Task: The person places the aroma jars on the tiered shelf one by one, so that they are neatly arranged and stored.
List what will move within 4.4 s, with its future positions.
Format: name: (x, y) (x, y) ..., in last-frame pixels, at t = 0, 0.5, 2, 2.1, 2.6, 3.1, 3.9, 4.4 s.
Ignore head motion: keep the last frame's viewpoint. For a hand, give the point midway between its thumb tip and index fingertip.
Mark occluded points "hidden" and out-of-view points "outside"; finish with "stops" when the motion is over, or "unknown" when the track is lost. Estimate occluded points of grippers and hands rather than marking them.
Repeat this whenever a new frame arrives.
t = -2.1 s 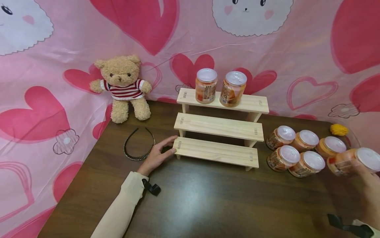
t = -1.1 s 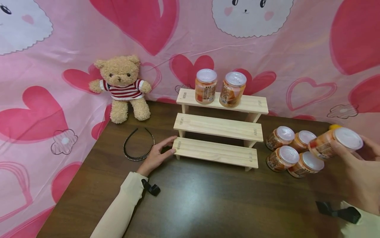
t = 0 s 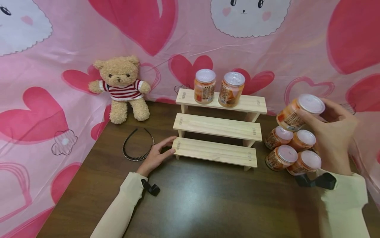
orange aroma jar with white lid: (300, 113) (285, 105) (258, 93) stops
right hand: (309, 106) (293, 96) (261, 81) (261, 81) (264, 81) (274, 88) (295, 113) (306, 127)

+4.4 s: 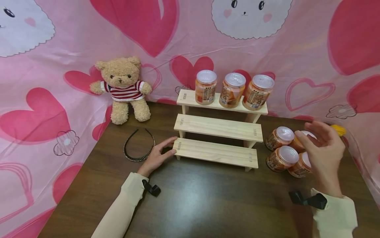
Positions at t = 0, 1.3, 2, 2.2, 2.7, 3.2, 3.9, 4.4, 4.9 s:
orange aroma jar with white lid: (300, 165) (300, 165) (300, 165) (300, 165) (304, 163) (304, 164) (308, 164) (316, 160) (322, 152)
right hand: (307, 127) (317, 147) (317, 159) (316, 161) (314, 163) (315, 163) (320, 162) (329, 159) (336, 151)

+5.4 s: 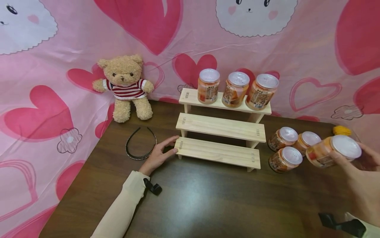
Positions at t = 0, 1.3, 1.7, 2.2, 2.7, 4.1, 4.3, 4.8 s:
orange aroma jar with white lid: (332, 151) (288, 130) (273, 123) (254, 119) (234, 114) (204, 116) stops
right hand: (346, 147) (299, 123) (282, 117) (260, 111) (238, 106) (204, 108) stops

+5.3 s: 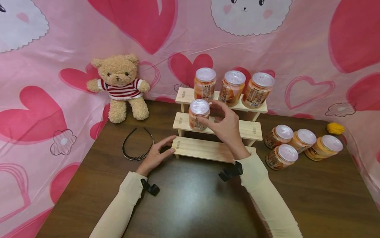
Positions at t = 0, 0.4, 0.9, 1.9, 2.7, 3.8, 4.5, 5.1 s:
right hand: (204, 109) (216, 113) (233, 121) (268, 134) (290, 143) (293, 156) (290, 155) (289, 156)

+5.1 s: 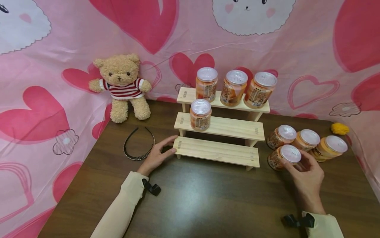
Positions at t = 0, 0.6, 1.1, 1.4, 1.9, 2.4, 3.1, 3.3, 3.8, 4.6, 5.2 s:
orange aroma jar with white lid: (284, 157) (287, 157) (290, 153) (289, 151) (283, 141) (281, 135) (270, 124) (264, 121) (251, 118) (235, 117) (230, 118)
right hand: (292, 156) (296, 156) (299, 152) (299, 148) (292, 137) (291, 129) (278, 117) (272, 114) (257, 110) (239, 109) (233, 112)

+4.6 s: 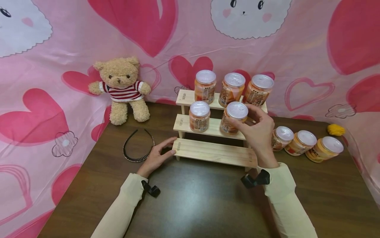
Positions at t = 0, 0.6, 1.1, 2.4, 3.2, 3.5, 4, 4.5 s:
right hand: (237, 110) (232, 113) (230, 112) (273, 132) (307, 134) (322, 136) (344, 141) (342, 145)

